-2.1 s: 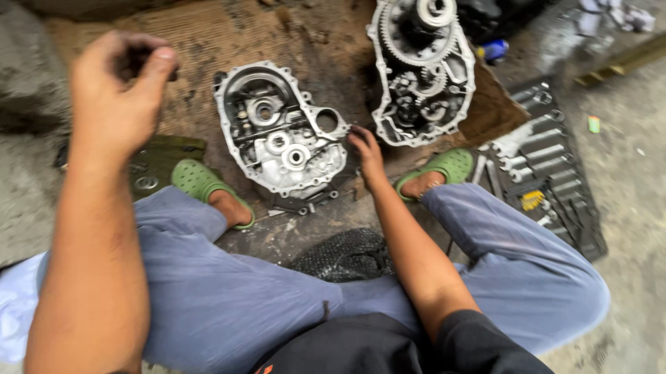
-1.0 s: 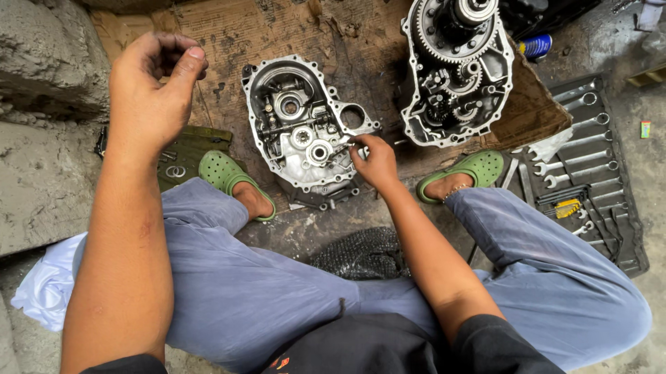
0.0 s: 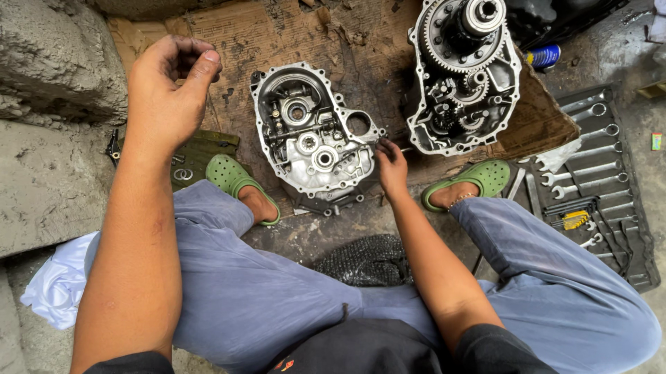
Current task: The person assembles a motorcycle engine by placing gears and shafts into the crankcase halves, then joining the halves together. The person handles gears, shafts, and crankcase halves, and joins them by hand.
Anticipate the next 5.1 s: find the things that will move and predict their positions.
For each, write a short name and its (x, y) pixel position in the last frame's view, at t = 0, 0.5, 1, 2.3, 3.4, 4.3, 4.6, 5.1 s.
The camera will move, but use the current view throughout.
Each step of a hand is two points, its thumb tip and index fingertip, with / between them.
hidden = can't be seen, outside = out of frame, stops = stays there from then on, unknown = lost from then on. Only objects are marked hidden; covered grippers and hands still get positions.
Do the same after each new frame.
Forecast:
silver crankcase half with bell housing: (313, 136) (313, 136) (313, 136) (313, 136) (313, 134) (314, 148) (305, 180) (306, 188)
left hand: (213, 59)/(207, 54) (212, 60)/(206, 56) (205, 65)/(202, 59) (204, 66)/(201, 59) (216, 48)/(198, 44) (277, 94)/(277, 101) (256, 127)/(258, 134) (251, 132)/(246, 144)
right hand: (376, 145)/(379, 133) (386, 138)/(383, 127) (353, 158)/(354, 148) (378, 132)/(364, 129) (328, 223)/(334, 197) (318, 219)/(325, 205) (350, 233)/(365, 249) (375, 196)/(360, 216)

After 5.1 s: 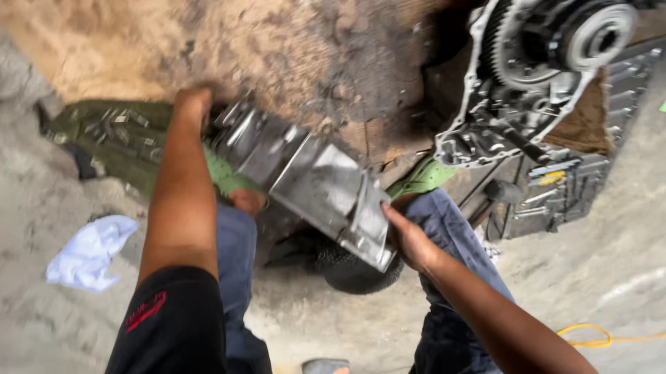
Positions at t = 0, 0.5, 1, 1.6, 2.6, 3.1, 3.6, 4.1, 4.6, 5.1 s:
silver crankcase half with bell housing: (307, 182) (318, 180) (329, 172) (435, 279) (562, 139) (535, 128) (511, 126) (497, 123) (500, 121) (504, 115)
left hand: (217, 75)/(210, 84) (233, 90)/(251, 102) (239, 93)/(240, 89) (331, 149)/outside outside outside outside outside outside outside
right hand: (385, 206)/(365, 210) (405, 184)/(396, 200) (428, 158)/(403, 178) (594, 297)/(578, 312) (548, 249)/(545, 232) (538, 237)/(536, 215) (541, 223)/(541, 200) (543, 210)/(538, 186) (543, 196)/(538, 176) (558, 222)/(507, 201)

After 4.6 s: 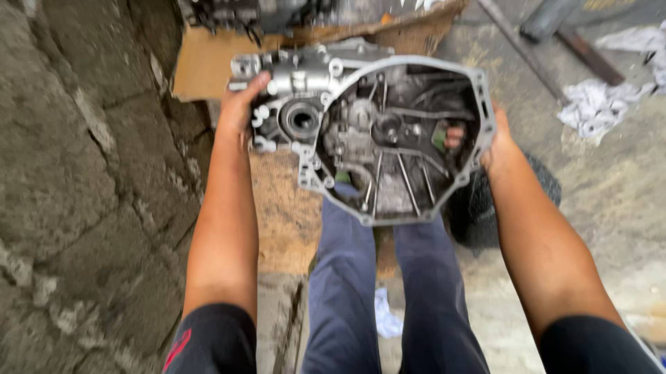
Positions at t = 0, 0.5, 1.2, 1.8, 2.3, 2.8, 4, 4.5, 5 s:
silver crankcase half with bell housing: (369, 131) (364, 129) (361, 125) (359, 125) (368, 125) (366, 131) (361, 126) (375, 117) (391, 100)
left hand: (265, 74)/(257, 65) (267, 70)/(250, 69) (264, 60)/(242, 67) (263, 63)/(245, 70) (273, 64)/(250, 64) (262, 76)/(249, 77) (251, 52)/(240, 48) (240, 33)/(254, 23) (246, 7)/outside
right hand: (480, 78)/(443, 93) (503, 92)/(474, 107) (494, 95)/(476, 115) (490, 91)/(482, 109) (494, 104)/(475, 129) (492, 110)/(471, 134) (488, 104)/(474, 109) (519, 91)/(482, 79) (532, 78)/(476, 78)

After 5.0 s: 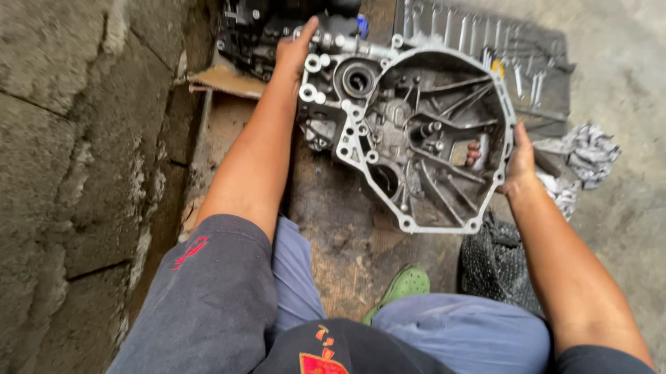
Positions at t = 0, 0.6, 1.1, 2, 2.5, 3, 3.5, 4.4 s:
silver crankcase half with bell housing: (410, 131) (404, 133) (403, 134) (406, 144) (402, 142) (409, 139) (408, 139) (410, 128)
left hand: (318, 11)/(320, 28) (313, 29)/(317, 41) (308, 30)/(300, 41) (303, 32)/(295, 44) (295, 27)/(290, 42) (276, 91)/(295, 116) (266, 113)/(293, 127) (280, 88)/(292, 96)
right hand: (524, 115)/(474, 127) (523, 117)/(480, 130) (521, 124)/(479, 135) (523, 132)/(482, 138) (518, 129)/(477, 138) (518, 89)/(482, 103) (514, 76)/(480, 89) (516, 83)/(481, 94)

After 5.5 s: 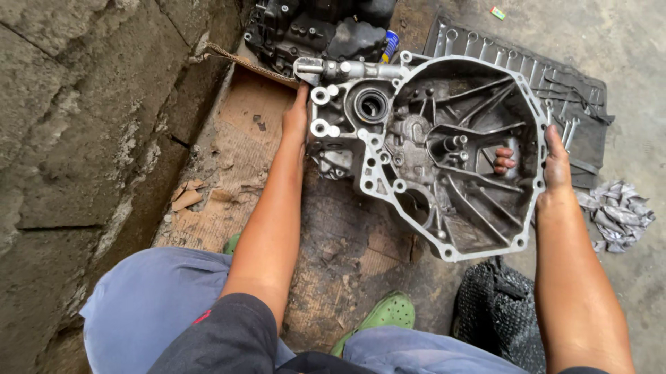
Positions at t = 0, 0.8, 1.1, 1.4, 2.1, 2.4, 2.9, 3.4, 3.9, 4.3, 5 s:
silver crankcase half with bell housing: (429, 148) (415, 138) (416, 135) (416, 135) (413, 138) (417, 144) (418, 147) (423, 151) (426, 148) (422, 147) (418, 142)
left hand: (305, 80)/(316, 101) (299, 74)/(317, 78) (294, 76)/(314, 80) (292, 75)/(311, 80) (292, 76)/(311, 80) (299, 72)/(313, 83) (318, 51)/(334, 59) (305, 50)/(324, 64) (324, 45)/(339, 54) (322, 44)/(336, 54) (322, 34)/(331, 43)
right hand: (554, 123)/(515, 129) (549, 114)/(508, 123) (550, 114)/(506, 123) (551, 115)/(506, 124) (548, 121)/(505, 128) (552, 130)/(508, 135) (549, 148)/(506, 150) (553, 148)/(510, 149) (549, 148)/(512, 149) (549, 148)/(511, 152) (546, 141)/(508, 149)

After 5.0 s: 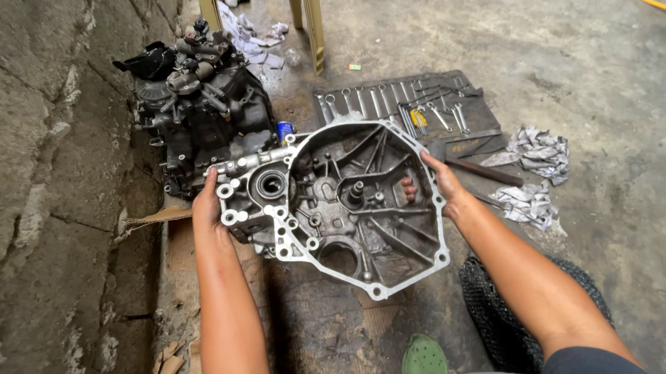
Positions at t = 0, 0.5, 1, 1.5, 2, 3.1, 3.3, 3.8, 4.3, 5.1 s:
silver crankcase half with bell housing: (335, 203) (335, 204) (333, 204) (323, 208) (330, 212) (326, 229) (332, 229) (338, 219) (362, 218) (366, 222)
left hand: (214, 169)/(226, 169) (211, 171)/(227, 172) (207, 174)/(220, 173) (196, 184)/(209, 185) (203, 188)/(215, 189) (197, 203)/(208, 210) (204, 202)/(216, 207) (213, 197)/(226, 202) (229, 197)/(230, 203) (231, 197)/(232, 202)
right hand: (423, 150)/(405, 168) (423, 154)/(405, 169) (423, 159)/(404, 175) (412, 156)/(395, 167) (419, 159)/(401, 176) (406, 177)/(415, 181) (412, 172)/(423, 177) (414, 169)/(429, 176) (425, 166)/(437, 176) (429, 169)/(444, 176)

